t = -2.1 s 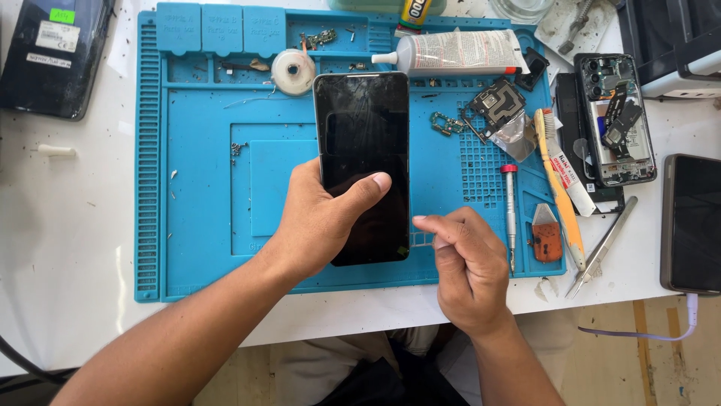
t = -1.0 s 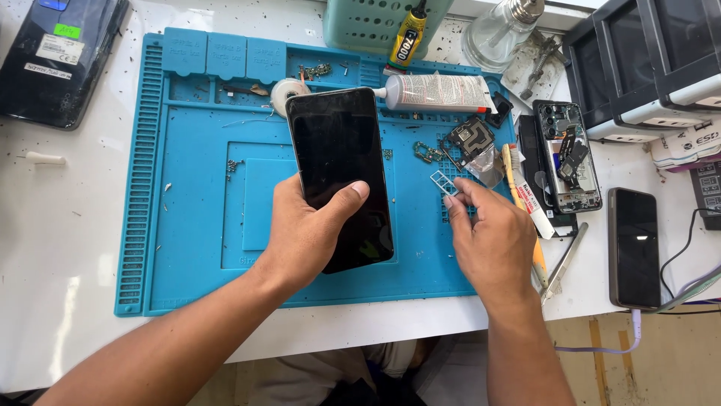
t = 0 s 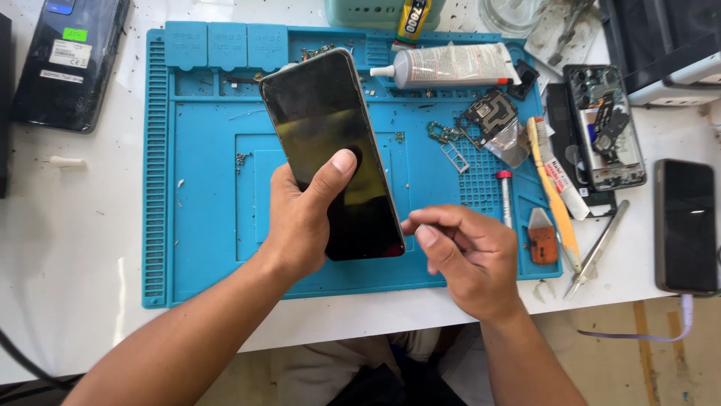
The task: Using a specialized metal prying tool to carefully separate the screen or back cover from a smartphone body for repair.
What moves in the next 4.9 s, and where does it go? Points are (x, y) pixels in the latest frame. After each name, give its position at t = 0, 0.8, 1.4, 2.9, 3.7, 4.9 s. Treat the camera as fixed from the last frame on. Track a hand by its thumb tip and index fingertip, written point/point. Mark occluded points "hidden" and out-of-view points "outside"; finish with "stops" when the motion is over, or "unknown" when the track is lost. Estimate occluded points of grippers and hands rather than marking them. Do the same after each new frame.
black smartphone with cracked screen: (335, 156) (348, 167) (354, 171) (352, 167) (344, 167) (356, 178)
left hand: (358, 147)/(363, 171) (360, 166)/(357, 164) (370, 176)/(361, 165) (367, 167)/(361, 157) (351, 156)/(350, 151) (366, 174)/(364, 167)
right hand: (422, 230)/(412, 217) (408, 245)/(401, 242) (407, 247)/(402, 243) (410, 228)/(402, 225) (400, 243)/(390, 228) (403, 251)/(395, 213)

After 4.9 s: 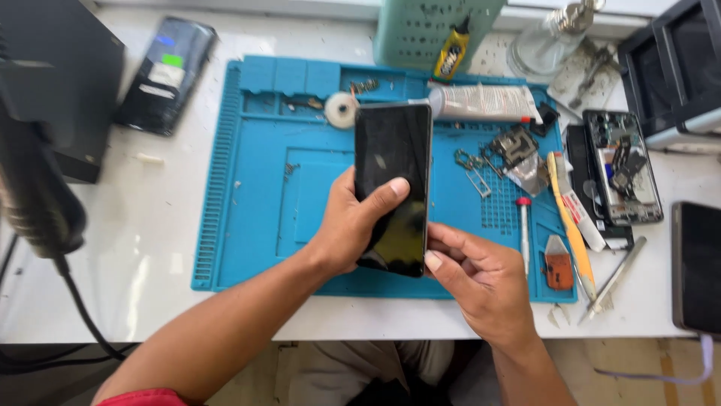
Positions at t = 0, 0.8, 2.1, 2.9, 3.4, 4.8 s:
metal prying tool with red and white label: (576, 208) (576, 208) (579, 210) (600, 205) (512, 259) (508, 268)
right hand: (428, 257)/(423, 223) (435, 252)/(438, 226) (590, 238)/(599, 245) (602, 273)/(568, 242) (456, 257)/(462, 244) (446, 260)/(452, 252)

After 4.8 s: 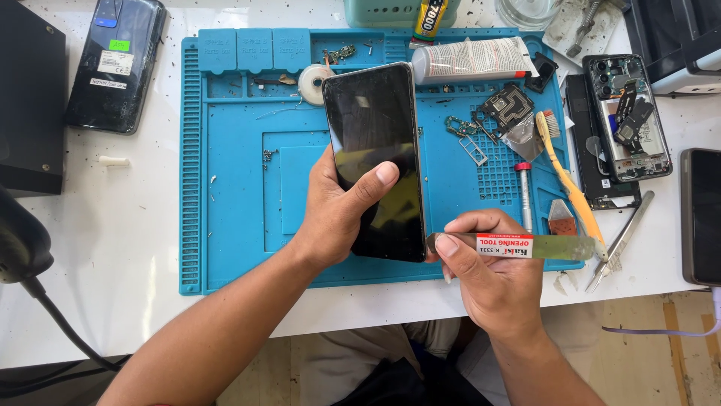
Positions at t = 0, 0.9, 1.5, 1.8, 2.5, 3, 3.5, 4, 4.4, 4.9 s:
black smartphone with cracked screen: (376, 162) (368, 156) (364, 152) (368, 158) (380, 168) (378, 160) (373, 153) (378, 161) (376, 166) (389, 180)
metal prying tool with red and white label: (510, 245) (520, 254) (469, 248) (492, 222) (519, 206) (528, 244) (486, 227) (523, 191) (537, 195) (530, 206)
left hand: (389, 168)/(383, 145) (394, 168)/(389, 140) (403, 165)/(388, 162) (405, 170)/(389, 169) (414, 176)/(396, 179) (404, 177)/(397, 171) (404, 166)/(397, 164) (414, 176)/(398, 179) (405, 189)/(392, 192) (398, 183)/(402, 194)
right hand: (444, 241)/(450, 231) (443, 220)/(456, 213) (432, 190)/(440, 193) (432, 184)/(442, 188) (441, 201)/(447, 197) (446, 202)/(456, 203) (436, 180)/(435, 178) (439, 186)/(443, 180) (444, 197)/(445, 190) (446, 218)/(446, 211)

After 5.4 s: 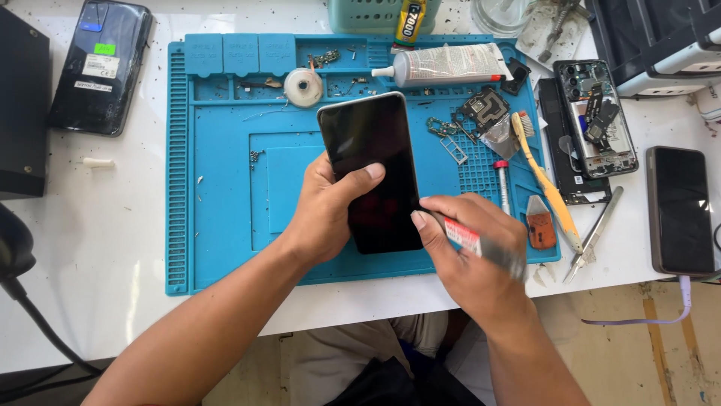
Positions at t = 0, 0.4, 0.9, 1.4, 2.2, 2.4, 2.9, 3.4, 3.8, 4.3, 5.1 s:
black smartphone with cracked screen: (372, 174) (361, 168) (371, 187) (376, 196) (375, 194) (376, 199) (380, 212) (382, 218) (383, 225) (397, 244) (400, 254)
metal prying tool with red and white label: (471, 241) (493, 265) (505, 239) (495, 241) (452, 212) (482, 194) (509, 198) (510, 242) (527, 238) (554, 224) (566, 206)
left hand: (383, 164)/(380, 163) (362, 146)/(367, 141) (382, 172)/(388, 160) (392, 181)/(390, 173) (396, 177)/(393, 175) (398, 179)/(391, 181) (403, 193)/(401, 190) (405, 197)/(402, 195) (407, 202)/(401, 202) (422, 232)/(444, 208) (428, 249)/(444, 222)
right hand: (417, 208)/(423, 203) (428, 225)/(436, 213) (444, 217)/(451, 193) (438, 206)/(441, 192) (422, 179)/(421, 170) (424, 181)/(424, 174) (433, 198)/(433, 190) (442, 215)/(438, 204) (454, 213)/(450, 204) (476, 199)/(480, 185) (481, 196)/(480, 191)

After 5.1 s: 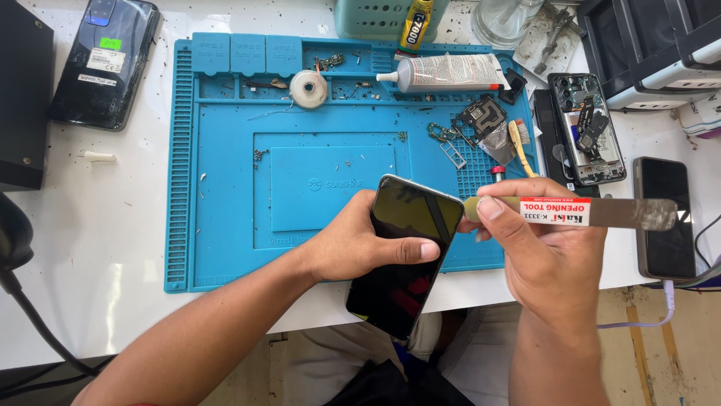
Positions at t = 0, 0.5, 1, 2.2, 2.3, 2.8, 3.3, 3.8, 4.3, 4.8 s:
black smartphone with cracked screen: (404, 255) (401, 259) (401, 260) (399, 271) (396, 273) (406, 122) (339, 143) (329, 143) (343, 140) (355, 147)
metal prying tool with red and white label: (567, 211) (557, 192) (512, 206) (530, 169) (526, 172) (566, 171) (435, 261) (460, 238) (480, 227) (504, 215)
left hand: (434, 250)/(447, 225) (436, 255)/(423, 244) (437, 250)/(414, 245) (432, 258)/(433, 248) (426, 243)/(437, 241) (289, 123)/(402, 123) (306, 120)/(350, 123) (303, 111)/(338, 123) (322, 121)/(341, 122) (351, 141)/(351, 126)
right hand: (485, 199)/(484, 195) (473, 202)/(470, 209) (466, 198)/(464, 192) (462, 213)/(455, 222) (463, 213)/(457, 217) (494, 159)/(496, 144) (376, 234)/(385, 211) (409, 222)/(401, 205) (432, 206)/(432, 185) (459, 188)/(462, 175)

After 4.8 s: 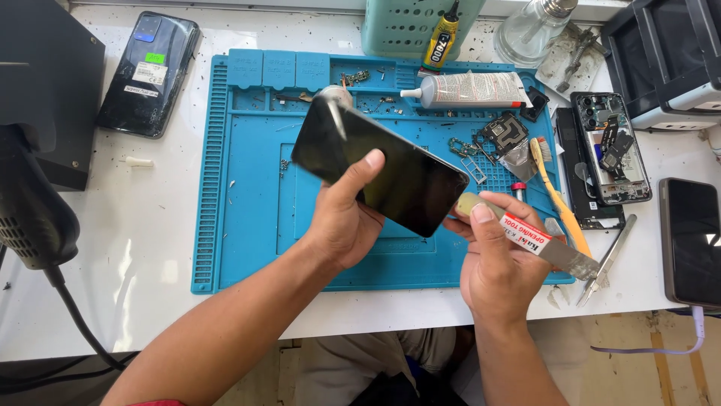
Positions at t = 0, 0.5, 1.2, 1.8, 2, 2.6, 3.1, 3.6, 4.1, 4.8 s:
black smartphone with cracked screen: (380, 165) (391, 172) (381, 167) (372, 167) (368, 162) (370, 163) (370, 161) (369, 158) (363, 157) (369, 161)
metal prying tool with red and white label: (527, 237) (529, 225) (527, 245) (489, 279) (503, 282) (512, 266) (514, 268) (519, 271) (487, 268) (507, 246)
left hand: (376, 158)/(376, 144) (396, 167)/(411, 153) (374, 153)/(399, 155) (376, 155)/(390, 176) (373, 151)/(387, 162) (376, 153)/(388, 157) (380, 155)/(385, 156) (385, 159)/(386, 149) (387, 160)/(382, 151) (404, 160)/(388, 166)
right hand: (482, 208)/(485, 195) (487, 189)/(497, 175) (471, 223)/(467, 208) (432, 254)/(428, 243) (444, 252)/(442, 237) (456, 243)/(452, 227) (457, 243)/(453, 230) (456, 241)/(457, 229) (447, 227)/(455, 215) (449, 220)/(450, 215)

